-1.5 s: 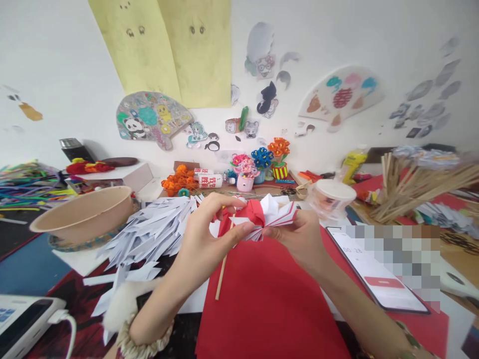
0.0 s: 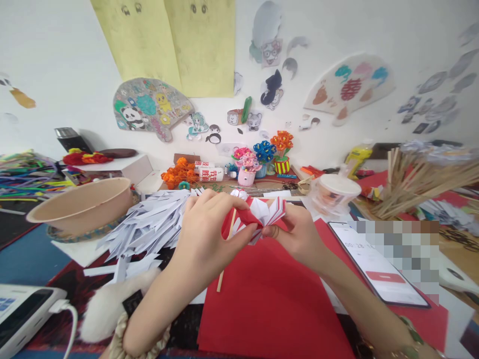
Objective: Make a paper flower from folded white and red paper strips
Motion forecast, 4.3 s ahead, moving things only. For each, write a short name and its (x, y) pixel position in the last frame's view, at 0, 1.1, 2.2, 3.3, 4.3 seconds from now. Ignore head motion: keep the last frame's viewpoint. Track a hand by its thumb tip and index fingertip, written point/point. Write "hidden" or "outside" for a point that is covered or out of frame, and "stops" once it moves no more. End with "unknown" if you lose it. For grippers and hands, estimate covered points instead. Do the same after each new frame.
left hand: (251, 225)/(249, 215) (258, 217)/(253, 217) (258, 213)/(254, 229) (244, 204)/(246, 211) (247, 214)/(253, 214)
right hand: (255, 227)/(251, 223) (263, 217)/(249, 217) (256, 229)/(252, 228) (265, 214)/(263, 218) (256, 222)/(255, 217)

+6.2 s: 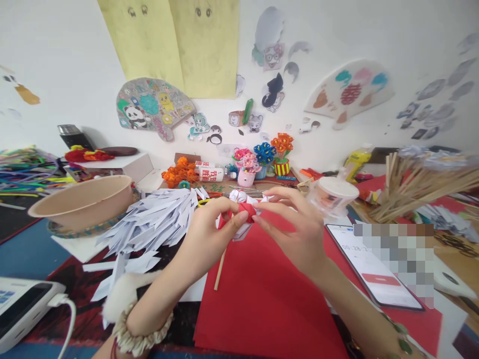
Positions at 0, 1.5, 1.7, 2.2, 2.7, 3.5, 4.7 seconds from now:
left hand: (247, 213)/(247, 224) (255, 218)/(250, 234) (258, 222)/(253, 226) (255, 221)/(251, 230) (242, 224)/(246, 229) (249, 217)/(244, 232) (239, 218)/(235, 225)
right hand: (258, 213)/(254, 209) (254, 223)/(250, 225) (255, 225)/(252, 225) (255, 224)/(251, 225) (247, 232)/(254, 237) (251, 227)/(245, 227) (249, 228)/(243, 223)

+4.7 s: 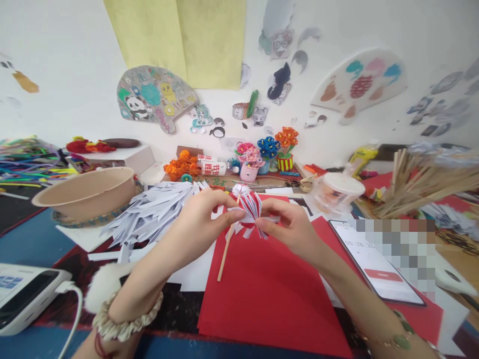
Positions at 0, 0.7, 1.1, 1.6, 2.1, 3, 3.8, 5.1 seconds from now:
red and white folded paper bundle: (251, 212) (254, 214) (257, 220) (260, 225) (248, 222) (262, 200) (258, 201) (256, 208)
left hand: (244, 211)/(238, 219) (248, 214)/(241, 221) (256, 217)/(250, 230) (258, 217)/(255, 229) (253, 204)/(248, 228) (252, 226)/(251, 210) (247, 206)/(251, 196) (247, 215)/(253, 194)
right hand: (253, 221)/(247, 216) (259, 220)/(245, 214) (262, 225)/(244, 217) (268, 225)/(248, 220) (256, 228)/(249, 223) (265, 213)/(265, 202) (259, 216)/(258, 210) (257, 223)/(259, 222)

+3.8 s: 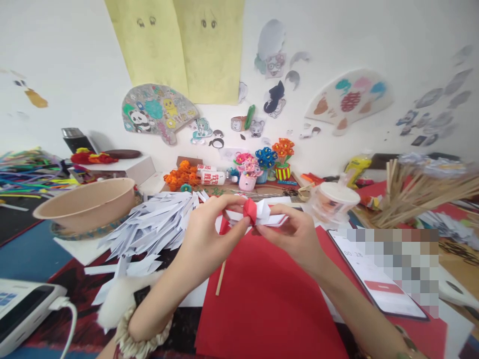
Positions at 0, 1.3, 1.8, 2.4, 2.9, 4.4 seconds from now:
red and white folded paper bundle: (256, 212) (254, 219) (253, 220) (275, 201) (266, 201) (251, 211)
left hand: (246, 217)/(249, 208) (245, 226)/(252, 205) (242, 222)/(248, 205) (229, 224)/(229, 234) (233, 219)/(231, 229) (250, 218)/(247, 224)
right hand: (257, 227)/(257, 221) (255, 234)/(257, 233) (258, 232)/(258, 229) (275, 202)/(277, 206) (268, 207)/(273, 211) (259, 225)/(261, 215)

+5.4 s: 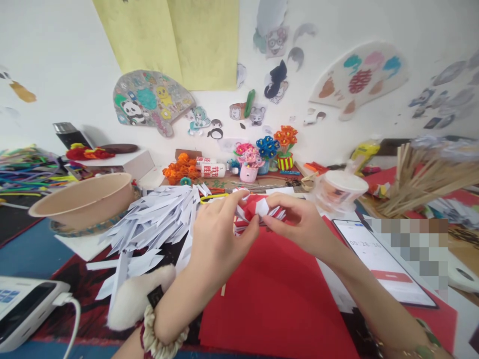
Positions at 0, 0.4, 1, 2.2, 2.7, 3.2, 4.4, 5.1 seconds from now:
red and white folded paper bundle: (255, 208) (255, 207) (254, 209) (255, 206) (259, 204) (259, 210) (259, 217) (260, 215)
left hand: (250, 215)/(248, 196) (250, 214)/(249, 196) (247, 216)/(249, 197) (250, 215)/(248, 199) (257, 206)/(250, 202) (258, 214)/(253, 224) (257, 218)/(256, 229) (260, 222)/(259, 229)
right hand: (262, 218)/(258, 218) (261, 216)/(256, 218) (259, 218)/(257, 221) (257, 216)/(254, 204) (264, 208)/(268, 182) (264, 218)/(267, 184) (267, 224)/(270, 187) (265, 225)/(271, 189)

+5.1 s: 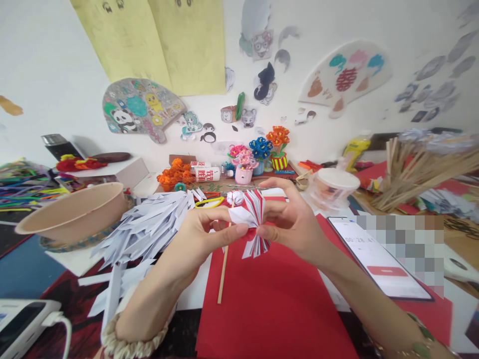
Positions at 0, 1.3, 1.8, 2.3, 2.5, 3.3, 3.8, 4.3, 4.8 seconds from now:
red and white folded paper bundle: (251, 219) (252, 224) (255, 215) (249, 214) (248, 215) (250, 216) (248, 212) (254, 211) (255, 210)
left hand: (251, 227)/(251, 233) (250, 223)/(246, 239) (248, 218)/(245, 229) (253, 224)/(253, 231) (251, 224)/(256, 234) (254, 226)/(251, 232) (251, 220)/(251, 232) stops
right hand: (255, 230)/(262, 192) (259, 229)/(255, 191) (261, 226)/(266, 188) (251, 230)/(264, 195) (248, 232)/(261, 196) (251, 232)/(259, 193) (245, 235)/(262, 194) (248, 230)/(270, 193) (250, 224)/(268, 190)

